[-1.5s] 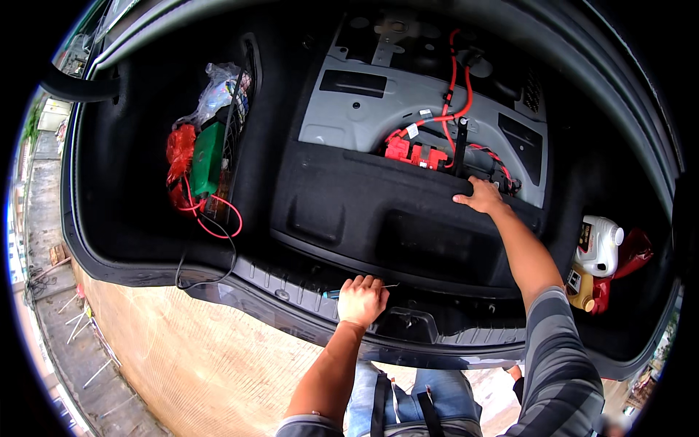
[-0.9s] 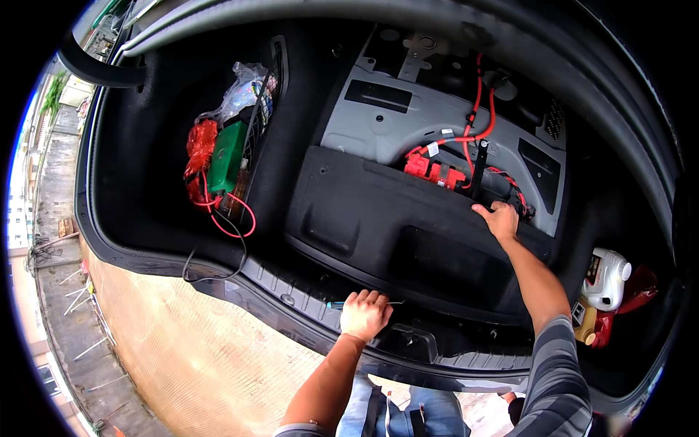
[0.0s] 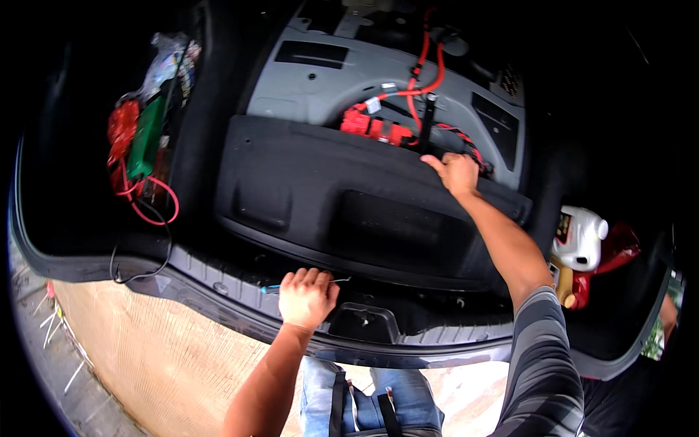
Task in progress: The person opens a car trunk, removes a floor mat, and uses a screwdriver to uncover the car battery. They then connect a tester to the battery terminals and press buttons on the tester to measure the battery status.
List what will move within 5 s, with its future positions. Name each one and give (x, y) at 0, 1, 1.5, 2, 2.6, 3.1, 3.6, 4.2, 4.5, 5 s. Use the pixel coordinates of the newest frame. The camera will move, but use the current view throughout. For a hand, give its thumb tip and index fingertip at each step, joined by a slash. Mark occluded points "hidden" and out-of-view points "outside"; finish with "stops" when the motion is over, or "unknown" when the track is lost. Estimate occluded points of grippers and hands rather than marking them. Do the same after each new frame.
black felt battery cover panel: (369, 208) (360, 200) (370, 194) (359, 200) (385, 221) stops
blue-handled screwdriver: (297, 285) (319, 287) (330, 287) (328, 291) (268, 181) (363, 207) (527, 275) (530, 314) (529, 313) (526, 320)
left hand: (328, 283)/(325, 279) (343, 286)/(341, 283) (349, 286)/(345, 282) (345, 291)/(344, 287) (273, 184)/(271, 182) (367, 194)/(368, 198) (491, 271)/(487, 271) (478, 301)/(483, 295) (484, 305)/(494, 302) (486, 303)/(496, 301)
right hand: (420, 159)/(445, 171) (297, 148)/(328, 131) (306, 132)/(336, 120) (334, 132)/(339, 115) (464, 269)/(460, 264) (488, 278)/(487, 270) (543, 290)/(539, 281) (527, 311)/(530, 315) (533, 310)/(531, 314) (528, 321)/(529, 321)

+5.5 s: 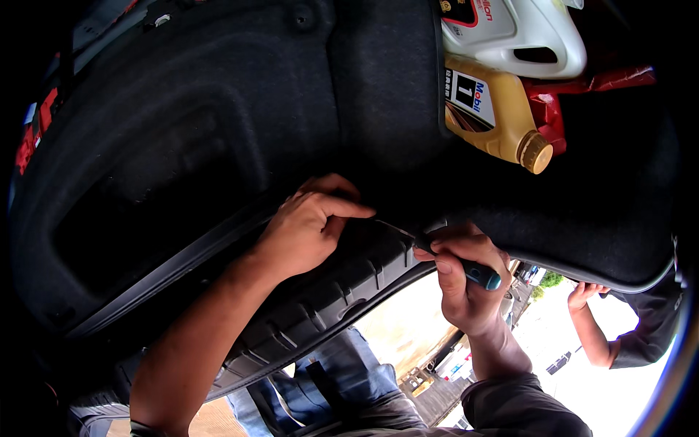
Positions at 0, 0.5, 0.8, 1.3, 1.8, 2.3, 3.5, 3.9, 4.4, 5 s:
blue-handled screwdriver: (439, 250) (441, 225) (449, 223) (435, 208) (449, 197) (440, 225) (422, 273) (413, 279) (429, 262) (402, 282)
right hand: (427, 258)/(439, 247) (451, 215)/(441, 219) (484, 202)/(461, 214) (447, 172)/(439, 206) (473, 156)/(460, 198) (448, 195)/(448, 230) (419, 258)/(418, 263) (406, 283)/(408, 276) (438, 258)/(428, 255) (393, 301)/(398, 280)

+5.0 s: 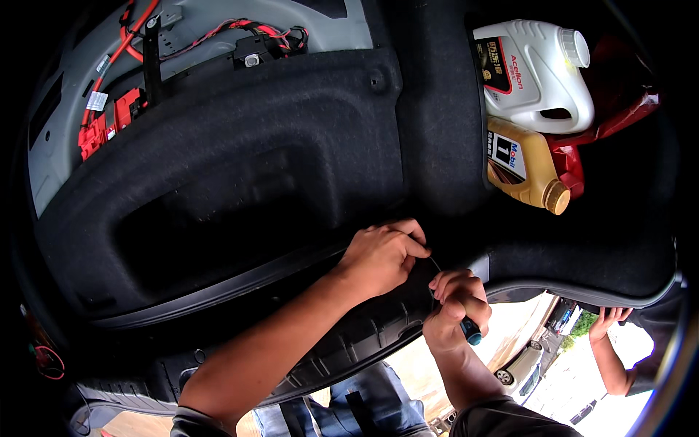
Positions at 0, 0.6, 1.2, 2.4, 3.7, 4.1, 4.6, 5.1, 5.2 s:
black felt battery cover panel: (235, 186) (235, 186) (211, 212) (230, 260) (210, 282) (199, 280) (198, 276) (196, 239) (188, 243)
blue-handled screwdriver: (454, 300) (471, 299) (262, 107) (310, 211) (308, 208) (291, 207) (300, 210) (320, 172) (316, 172)
left hand: (406, 255)/(426, 254) (369, 214)/(379, 194) (135, 190)/(118, 175) (144, 272)/(130, 236) (160, 279)/(133, 242) (165, 290)/(135, 251) (166, 291)/(135, 254) (152, 251)/(126, 216) (157, 248)/(129, 213)
right hand: (449, 313)/(450, 301) (483, 308)/(468, 304) (277, 113)/(258, 95) (305, 214)/(264, 172) (272, 212)/(278, 189) (239, 213)/(280, 201) (271, 201)/(276, 194) (305, 182)/(264, 152) (307, 180)/(269, 148)

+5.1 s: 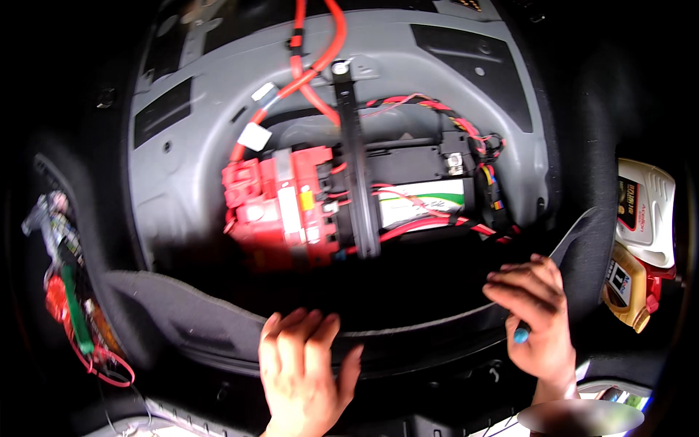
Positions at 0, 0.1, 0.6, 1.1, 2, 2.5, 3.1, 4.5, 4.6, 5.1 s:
black felt battery cover panel: (366, 328) (356, 329) (338, 285) (342, 279) stops
blue-handled screwdriver: (530, 317) (525, 316) (503, 222) outside hidden hidden outside (539, 304) stops
green battery tester: (76, 311) (76, 311) (76, 311) (76, 311) (76, 311) (76, 311) (76, 311) outside (177, 424) (217, 401)
left hand: (347, 351)/(329, 320) (352, 349)/(333, 318) (328, 312)/(289, 266) outside/(356, 425) outside/(502, 433) outside/(422, 434) outside outside outside outside/(270, 417)
right hand: (510, 316)/(490, 290) (512, 316)/(493, 287) (497, 225)/(484, 198) outside (528, 401)/(527, 393) (525, 391)/(530, 380) outside outside outside/(260, 425) outside/(344, 415)

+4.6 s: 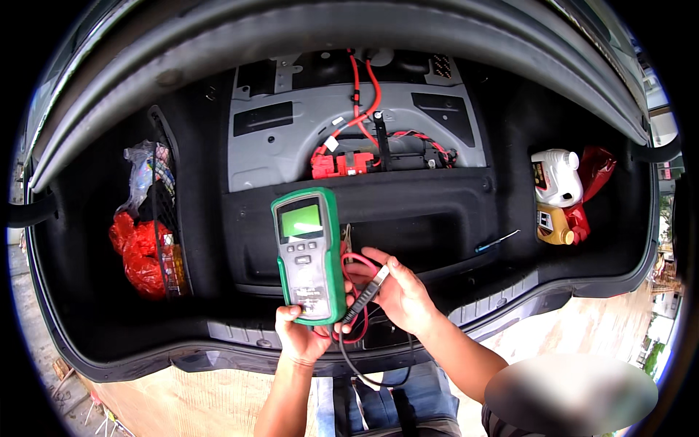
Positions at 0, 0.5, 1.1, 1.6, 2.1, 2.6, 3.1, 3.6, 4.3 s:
green battery tester: (309, 257) (337, 244) (366, 245) (358, 222) (364, 196) (380, 206) (436, 227) (337, 197) (271, 211)
black tester clamp: (368, 293) (389, 271) (414, 255) (441, 189) (449, 167) (447, 169) (428, 163) stops
red tester clamp: (346, 243) hidden hidden (339, 251) (336, 223) (344, 223) (381, 226) (437, 149) (411, 185)
left hand: (293, 309)/(333, 272) (340, 294)/(362, 257) (366, 298)/(391, 252) (369, 262)/(373, 244) (370, 242)/(369, 228) (383, 250)/(378, 231) (407, 284)/(411, 248) (343, 235)/(339, 230) (338, 168)/(316, 170)
right hand: (396, 256)/(363, 251) (418, 274)/(396, 264) (426, 255)/(402, 250) (440, 194)/(432, 180) (453, 173)/(464, 174) (452, 172)/(460, 172) (380, 213)/(368, 237) (424, 163)/(418, 151) (403, 192)/(407, 181)

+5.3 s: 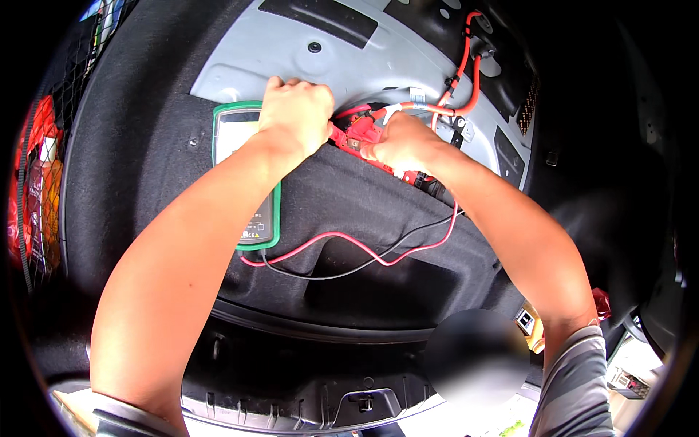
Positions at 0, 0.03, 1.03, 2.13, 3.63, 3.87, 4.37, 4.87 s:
red tester clamp: (371, 149) (369, 148) (374, 156) (374, 156) (385, 157) (383, 153) (372, 144) (372, 144)
left hand: (320, 125)/(318, 119) (322, 125)/(320, 116) (201, 161)/(200, 133) (198, 169)/(200, 138) stops
right hand: (363, 151)/(383, 157) (363, 153)/(381, 156) (267, 175)/(309, 130) (255, 176)/(304, 127) (376, 154)/(392, 169) (373, 150)/(385, 166) (271, 205)/(276, 169) (258, 213)/(256, 186)

